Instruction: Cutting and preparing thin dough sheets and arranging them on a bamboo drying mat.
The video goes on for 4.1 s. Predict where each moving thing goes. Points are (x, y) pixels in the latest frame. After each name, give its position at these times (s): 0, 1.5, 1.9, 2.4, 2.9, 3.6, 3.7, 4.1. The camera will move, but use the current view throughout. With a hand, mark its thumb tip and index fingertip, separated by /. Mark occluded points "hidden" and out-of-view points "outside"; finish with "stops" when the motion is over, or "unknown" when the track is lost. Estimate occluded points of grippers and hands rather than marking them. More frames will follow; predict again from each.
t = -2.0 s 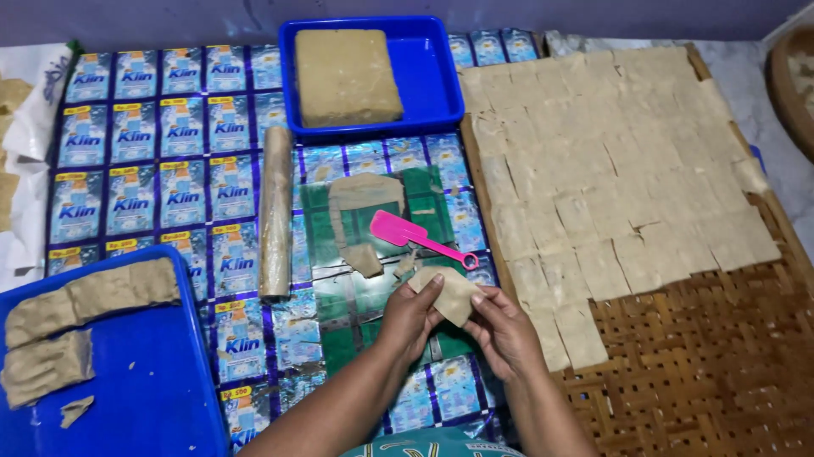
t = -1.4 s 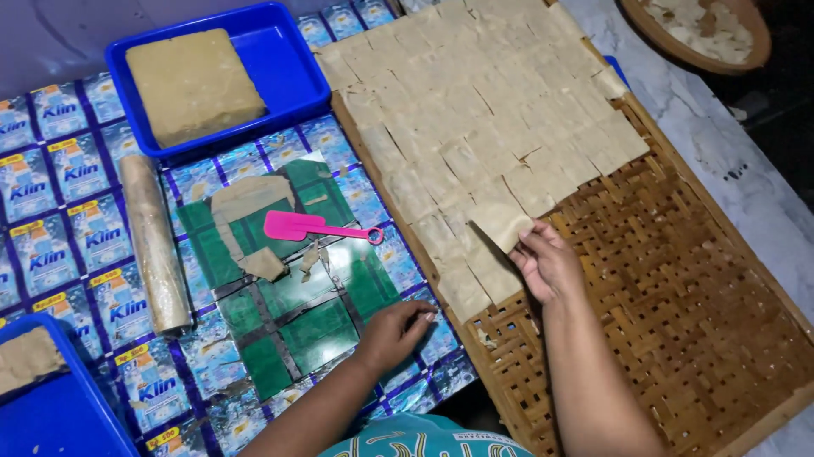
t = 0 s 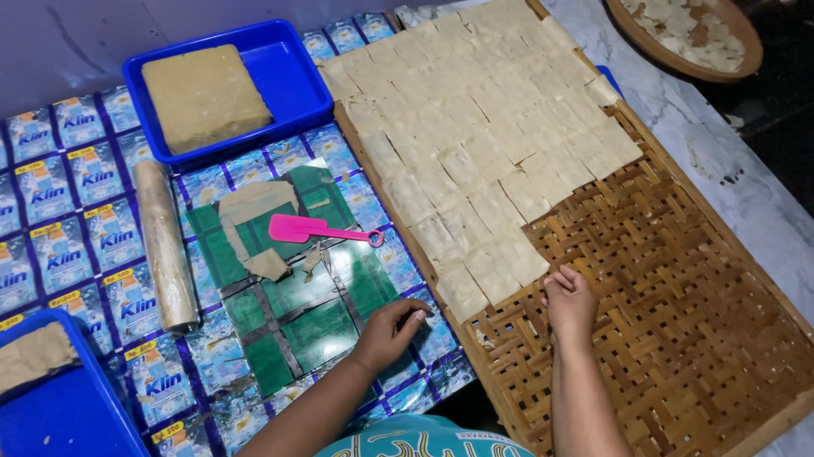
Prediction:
pink plastic spatula: (317, 230) (324, 233) (363, 204) (315, 184) (335, 203) (249, 267) (254, 271) (271, 226)
irregular flattened dough piece: (257, 201) (257, 201) (257, 201) (250, 197) (226, 217) (210, 221) stops
small dough scrap: (267, 265) (267, 265) (267, 265) (267, 265) (267, 265) (249, 276) (248, 274) (257, 259)
left hand: (421, 317)/(428, 310) (238, 228)/(235, 200) (237, 218)/(238, 195) (236, 204)/(238, 200) (229, 260)/(243, 250) (231, 280)/(235, 269) (236, 279)/(235, 271) (260, 272)/(257, 250)
right hand: (546, 282)/(562, 271) (336, 261)/(345, 247) (375, 214)/(379, 209) (322, 188)/(322, 180) (362, 216)/(350, 204) (256, 288)/(261, 269) (266, 288)/(267, 272) (266, 261)/(269, 252)

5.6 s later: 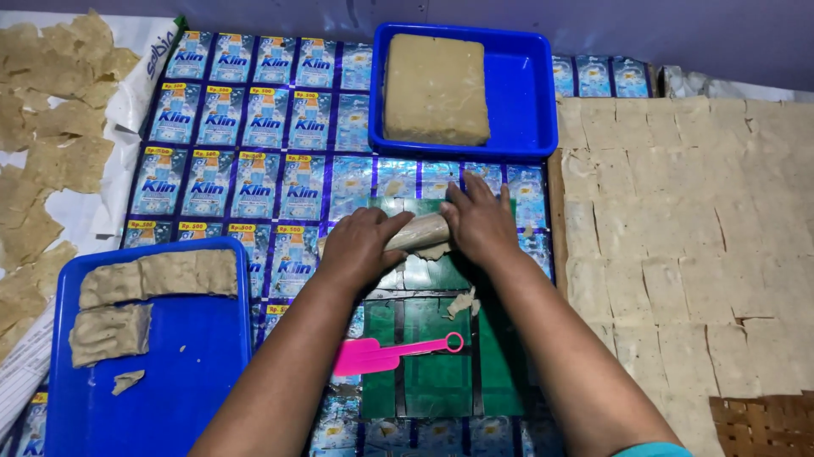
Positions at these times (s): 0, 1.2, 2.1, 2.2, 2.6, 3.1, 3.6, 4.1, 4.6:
plastic-wrapped rolling pin: (417, 234) (432, 238) (426, 272) (425, 274) (430, 281) (438, 246) (436, 236) (433, 256) (427, 284)
left hand: (400, 257)/(408, 218) (414, 230)/(413, 207) (391, 267)/(384, 232) (392, 278)/(383, 242) (400, 288)/(393, 252) (408, 213)/(398, 182) (395, 196)/(387, 158) (395, 241)/(386, 205) (393, 297)/(388, 260)
right hand: (442, 205)/(450, 188) (471, 229)/(482, 205) (461, 267)/(484, 229) (461, 276)/(486, 236) (461, 295)/(492, 257) (474, 220)/(489, 190) (468, 199)/(479, 166) (466, 238)/(468, 209) (462, 291)/(468, 254)

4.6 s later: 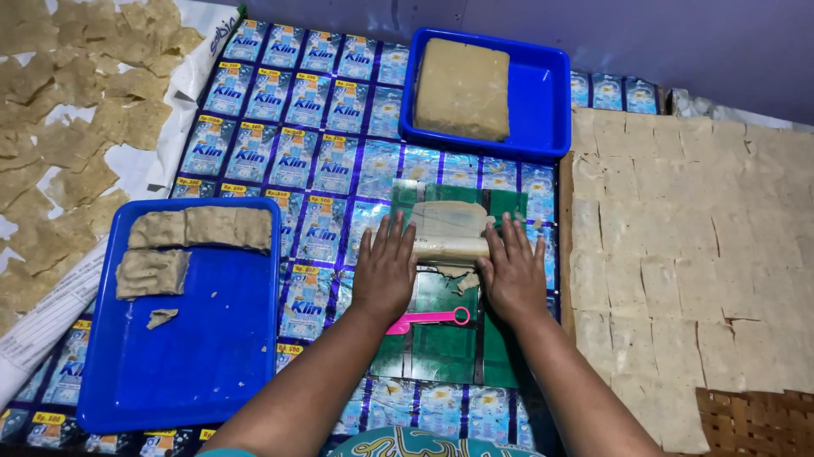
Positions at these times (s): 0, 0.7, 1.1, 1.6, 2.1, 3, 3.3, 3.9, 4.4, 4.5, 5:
pink plastic spatula: (410, 320) (410, 320) (404, 317) (403, 313) (400, 321) (551, 221) (538, 208) (525, 209) (494, 205) (487, 205) (455, 203)
plastic-wrapped rolling pin: (448, 250) (458, 243) (437, 214) (365, 191) stops
left hand: (416, 257)/(413, 225) (440, 260)/(420, 219) (406, 251)/(387, 226) (360, 238)/(339, 211) (361, 242)/(345, 217) (360, 238)/(346, 218) stops
right hand: (479, 259)/(487, 225) (479, 259)/(506, 224) (412, 344)/(406, 325) (417, 326)/(417, 314) (417, 326)/(419, 312) (554, 230)/(559, 221) (543, 216)/(542, 205) (534, 203)/(534, 208) (497, 207)/(503, 207) (491, 206)/(495, 207) (462, 202)/(461, 203)

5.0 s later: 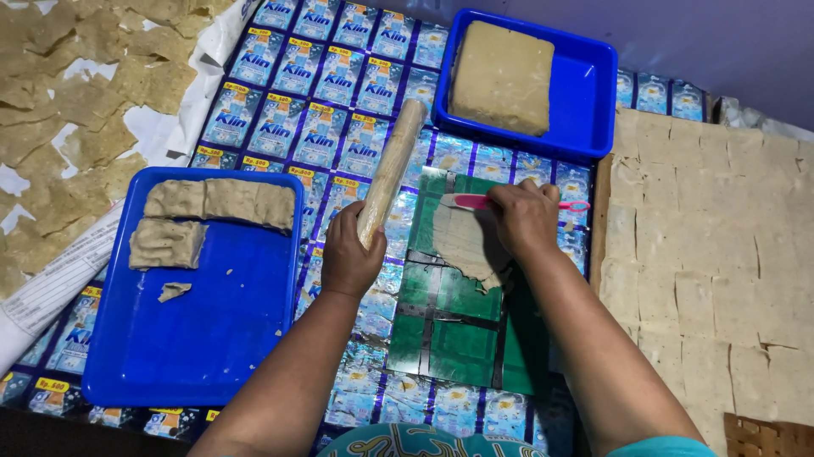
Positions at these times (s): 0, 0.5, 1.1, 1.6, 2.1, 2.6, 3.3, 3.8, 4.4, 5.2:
pink plastic spatula: (482, 202) (537, 253) (515, 249) (470, 240) (527, 267) (518, 269) (508, 244) (505, 245) (486, 278) (511, 278)
right hand: (490, 203)/(490, 203) (548, 253)/(549, 257) (526, 246)/(530, 254) (475, 239)/(477, 243) (524, 275)/(537, 279) (517, 281)/(527, 284) (523, 253)/(520, 245) (524, 256)/(519, 247) (504, 291)/(500, 286) (509, 296)/(517, 297)

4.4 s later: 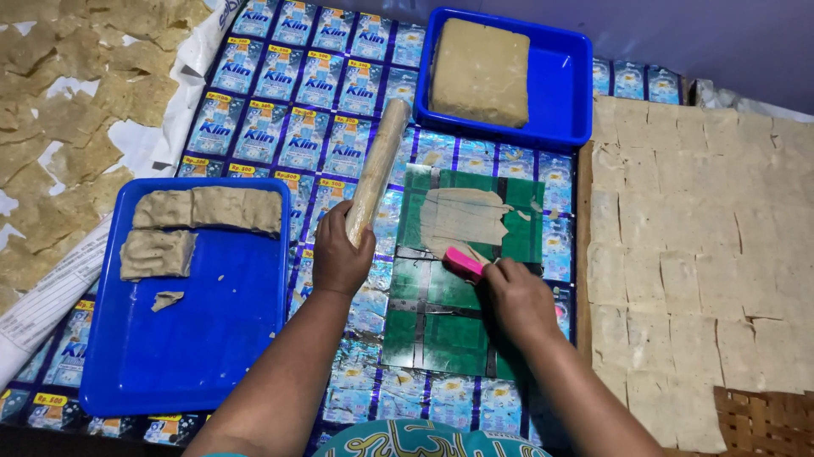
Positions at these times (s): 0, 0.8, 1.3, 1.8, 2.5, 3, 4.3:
pink plastic spatula: (473, 268) (498, 266) (500, 241) (475, 234) (433, 248) (441, 210) (550, 225)
right hand: (491, 279)/(487, 275) (496, 284)/(505, 285) (497, 257)/(506, 259) (474, 251)/(484, 247) (434, 266)/(442, 261) (441, 226)/(450, 221) (559, 231)/(569, 234)

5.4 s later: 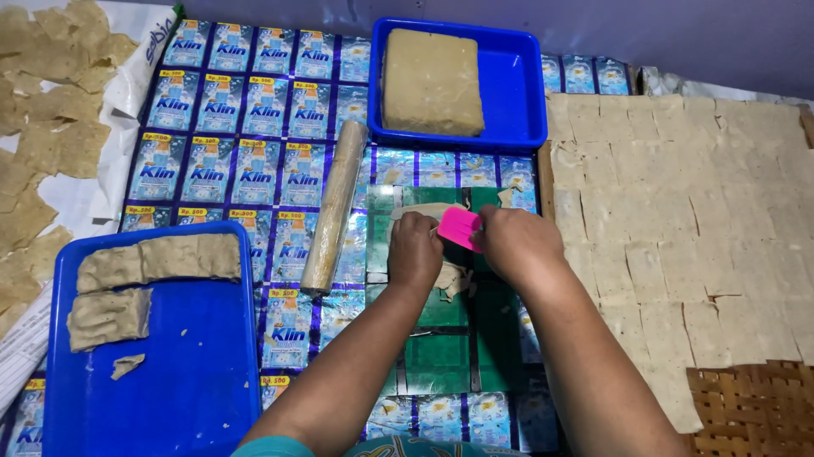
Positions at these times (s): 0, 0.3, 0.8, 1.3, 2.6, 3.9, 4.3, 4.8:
pink plastic spatula: (468, 231) (493, 245) (498, 245) (507, 248) (502, 258) (509, 257) stops
thin square dough sheet: (435, 228) (436, 230) (438, 228) (420, 239) (421, 232) (583, 344) (762, 353) (742, 383)
left hand: (436, 238)/(435, 228) (422, 219)/(422, 212) (424, 232)/(424, 221) (401, 237)/(409, 224) (413, 227)/(412, 224) (518, 338)/(504, 349) (570, 382)/(562, 382) (575, 374)/(568, 371)
right hand: (487, 233)/(488, 233) (502, 250)/(507, 250) (505, 257)/(510, 256) (428, 233)/(423, 228) (522, 284)/(514, 254) (598, 349)/(602, 350) (775, 367)/(783, 364) (760, 411)/(768, 406)

